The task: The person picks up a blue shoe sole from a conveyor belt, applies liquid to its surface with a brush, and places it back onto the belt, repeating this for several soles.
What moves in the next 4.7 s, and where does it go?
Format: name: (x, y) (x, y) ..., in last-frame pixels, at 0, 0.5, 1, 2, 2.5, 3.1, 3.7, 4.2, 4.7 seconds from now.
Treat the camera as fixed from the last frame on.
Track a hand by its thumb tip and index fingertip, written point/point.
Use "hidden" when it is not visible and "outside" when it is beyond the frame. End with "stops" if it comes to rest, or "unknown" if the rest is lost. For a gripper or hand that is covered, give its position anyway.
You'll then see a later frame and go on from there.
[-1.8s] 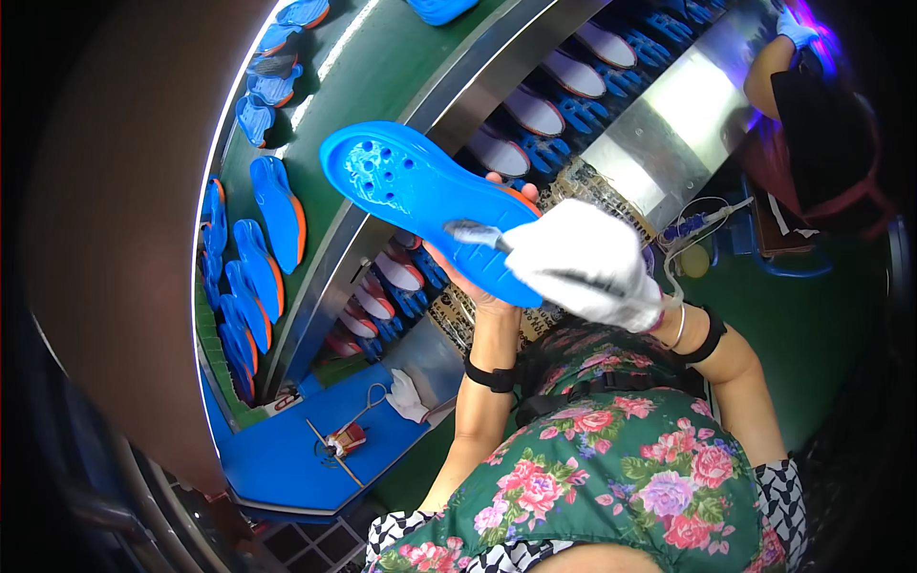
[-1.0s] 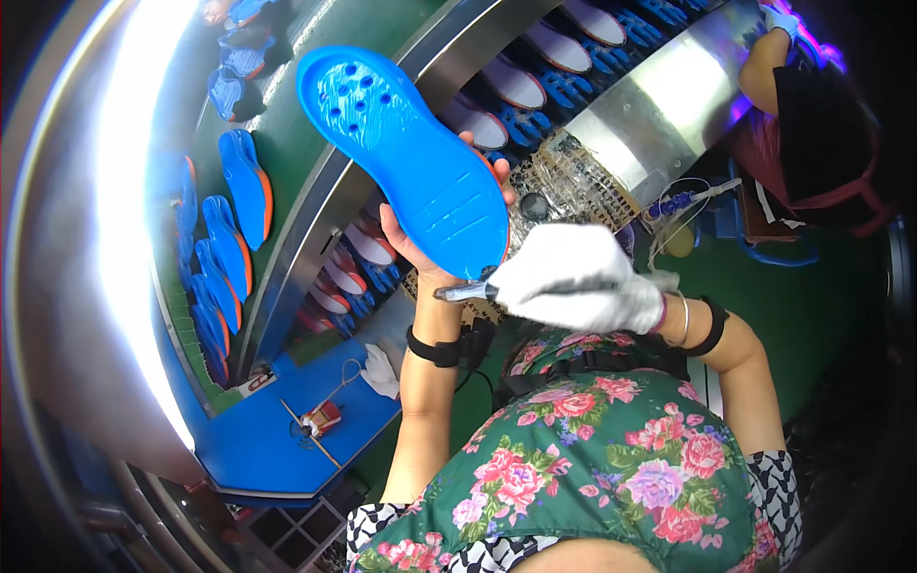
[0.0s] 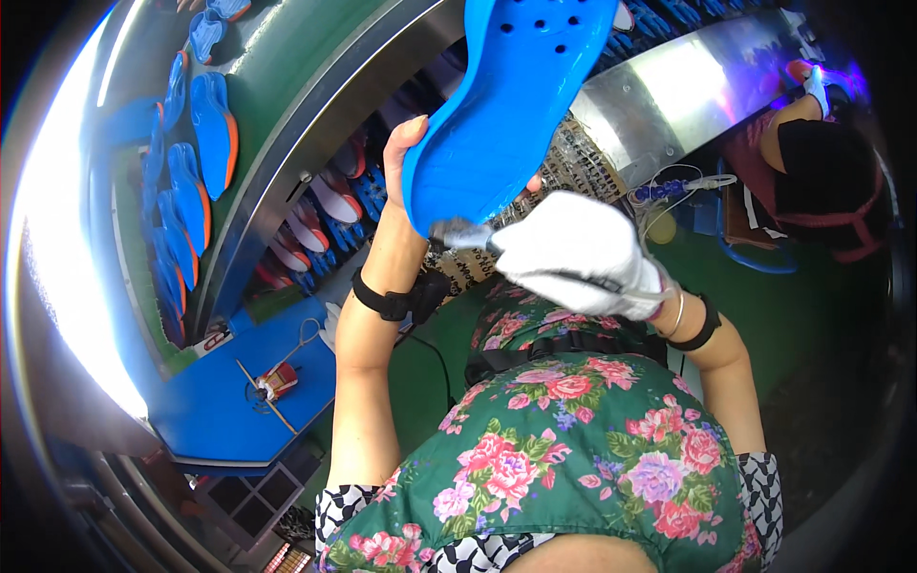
black-handled glue brush: (502, 242) (541, 185) (549, 173) (545, 213) (570, 194) (606, 174) (599, 150) (556, 172) (502, 139)
blue shoe sole with orange rim: (502, 109) (493, 96) (498, 132) (253, 72) stops
blue shoe sole with orange rim: hidden hidden hidden hidden hidden outside (405, 114) (501, 179) (510, 195)
left hand: (405, 109)/(514, 105) (412, 103)/(512, 92) (434, 140)/(512, 127) (242, 171)/(264, 131) (301, 83)/(210, 103) (332, 5)/(330, 18) (401, 170)/(399, 111) (434, 224)/(493, 165) (445, 204)/(509, 155)
right hand: (524, 273)/(512, 262) (566, 192)/(554, 170) (558, 214)/(534, 204) (557, 217)/(547, 204) (582, 196)/(572, 184) (615, 176)/(605, 165) (622, 155)/(602, 133) (577, 207)/(574, 167) (527, 204)/(507, 186)

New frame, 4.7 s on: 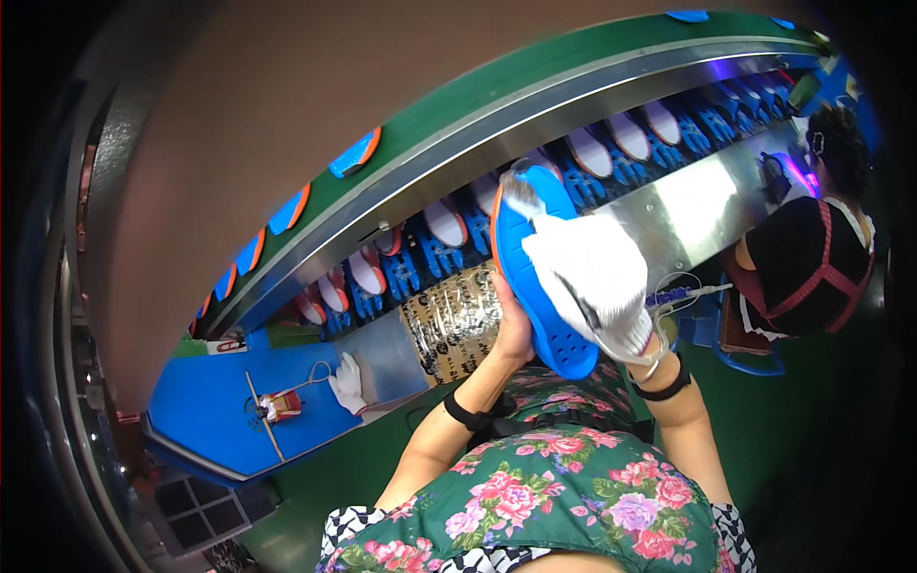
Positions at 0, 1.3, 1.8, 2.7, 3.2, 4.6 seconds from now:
black-handled glue brush: (542, 225) (557, 268) (555, 300) (566, 322) (567, 316) (611, 209)
blue shoe sole with orange rim: (536, 275) (505, 253) (510, 233) (504, 211) (545, 224) (569, 242)
left hand: (488, 272)/(538, 246) (449, 250)/(501, 226) (439, 235)/(554, 239) (432, 207)/(531, 186) (478, 179)/(577, 216) (506, 250)/(583, 229)
right hand: (552, 272)/(541, 256) (565, 304)/(555, 288) (569, 319)/(569, 304) (573, 346)/(574, 334) (579, 340)/(577, 330) (625, 235)/(625, 208)

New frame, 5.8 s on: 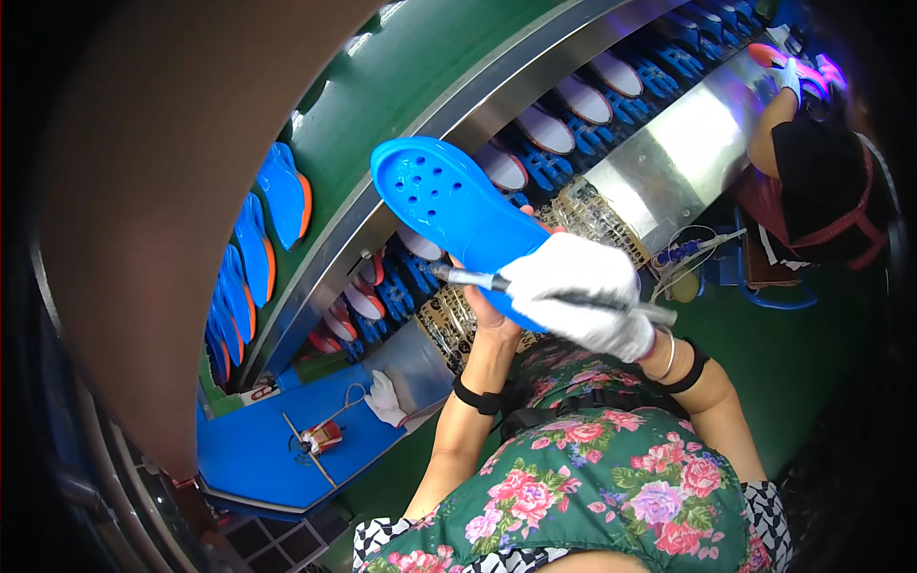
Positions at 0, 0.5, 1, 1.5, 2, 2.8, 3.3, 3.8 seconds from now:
black-handled glue brush: (504, 284) (515, 270) (531, 291) (535, 307) (543, 333) (547, 304) (553, 187) (565, 244)
blue shoe sole with orange rim: (473, 229) (455, 224) (454, 215) (468, 198) (495, 202) (522, 198) (516, 220) (328, 168)
left hand: (445, 262)/(514, 205) (425, 253)/(507, 196) (424, 244)/(501, 188) (431, 231)/(500, 179) (435, 218)/(518, 180) (456, 199)/(547, 181) (460, 230)/(535, 206) (293, 214)/(340, 143)
right hand: (533, 304)/(518, 282) (533, 306)/(522, 294) (545, 309)/(539, 291) (549, 333)/(543, 321) (563, 346)/(562, 336) (564, 319)/(566, 314) (573, 217)/(566, 194) (580, 246)/(569, 233)

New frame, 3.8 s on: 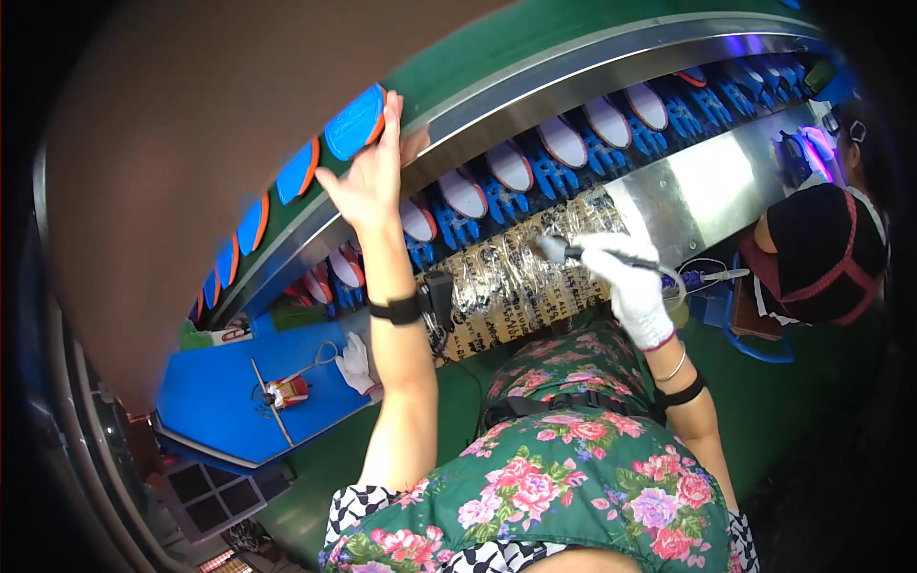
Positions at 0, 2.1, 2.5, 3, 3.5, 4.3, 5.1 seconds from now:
black-handled glue brush: (577, 252) (642, 266) (645, 214) (591, 164) (597, 168) (580, 247) (595, 253)
blue shoe sole with orange rim: (355, 123) (360, 81) stops
blue shoe sole with orange rim: hidden (492, 46) (510, 185) (566, 236) (571, 240) (536, 212) (523, 197)
left hand: (310, 162)/(375, 101) (459, 78)/(446, 68) (514, 194)/(518, 183) (493, 213)/(571, 194) (502, 224)/(559, 201) (475, 222)/(541, 195) (442, 204)/(559, 180)
right hand: (592, 258)/(584, 242) (651, 271)/(648, 261) (664, 226)/(651, 204) (604, 223)/(596, 186) (608, 238)/(601, 203) (591, 286)/(585, 264) (600, 290)/(602, 275)

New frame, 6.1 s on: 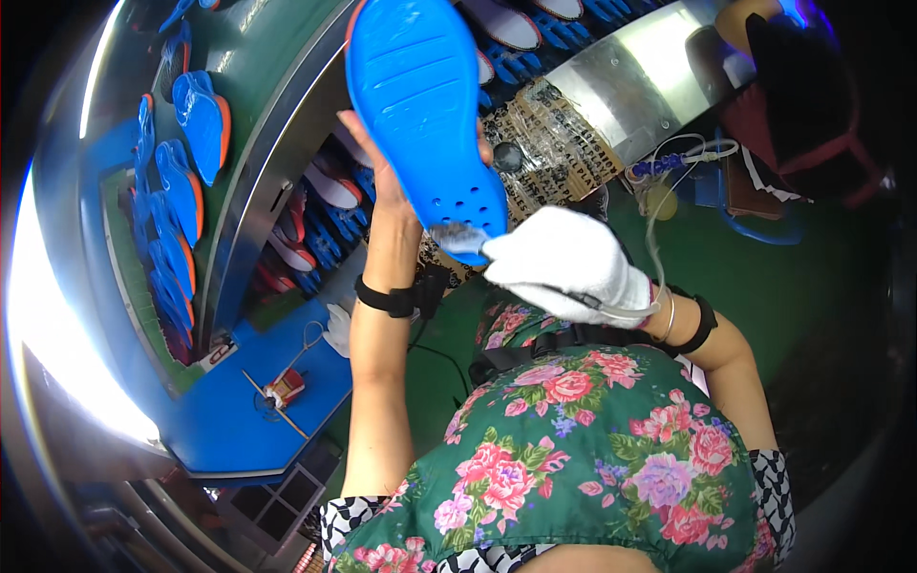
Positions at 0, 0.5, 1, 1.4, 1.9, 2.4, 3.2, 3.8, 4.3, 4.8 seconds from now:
black-handled glue brush: (496, 249) (487, 275) (528, 113) (557, 178) (571, 158) (510, 88) (516, 146) (526, 179) (545, 167) (554, 214)
blue shoe sole with orange rim: (427, 129) (494, 148) (469, 146) (491, 164) (505, 126) (498, 144) (466, 93) (434, 69) (441, 71) (495, 67)
left hand: (322, 128)/(455, 89) (412, 91)/(490, 104) (437, 130)/(489, 118) (449, 154)/(501, 143) (443, 166)/(527, 122) (467, 191)/(526, 140) (435, 154)/(530, 87) (380, 115)/(482, 39) (367, 114)/(479, 35) (399, 92)/(525, 43)
right hand: (514, 278)/(503, 269) (510, 286)/(496, 278) (543, 137)/(536, 115) (553, 200)/(550, 182) (587, 205)/(584, 183) (544, 184)/(495, 140) (537, 206)/(520, 174) (543, 223)/(535, 210) (566, 213)/(561, 201) (574, 251)/(568, 240)

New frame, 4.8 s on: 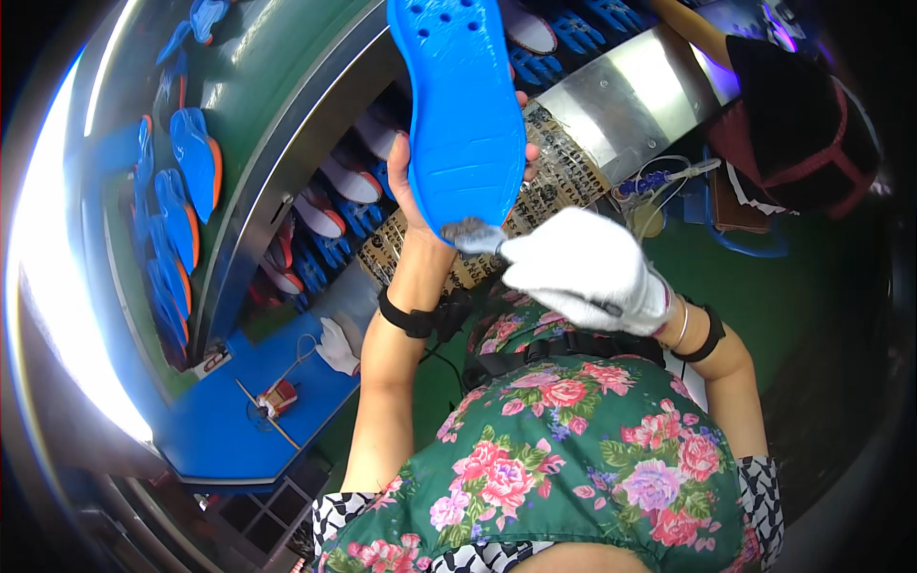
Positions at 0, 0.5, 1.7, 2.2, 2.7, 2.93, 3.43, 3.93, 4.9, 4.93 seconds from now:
black-handled glue brush: (510, 249) (513, 286) (573, 199) (624, 55) (733, 92) (740, 78) (642, 79) (610, 134) (592, 156) (599, 155)
blue shoe sole with orange rim: (463, 112) (487, 120) (490, 134) (547, 196) (547, 184) (552, 183) (540, 208) (261, 153) hidden hidden
left hand: (376, 137)/(493, 86) (404, 125)/(517, 94) (423, 146)/(519, 133) (477, 176)/(577, 193) (475, 162)/(588, 221) (481, 177)/(577, 181) (468, 191)/(582, 202) (190, 235)/(280, 85) outside outside
right hand: (530, 282)/(522, 273) (542, 297)/(533, 290) (600, 207)/(589, 203) (668, 58)/(640, 38) (766, 92)/(743, 72) (785, 82)/(738, 39) (691, 72)/(648, 44) (643, 119)/(615, 108) (618, 152)/(602, 141) (622, 152)/(605, 140)

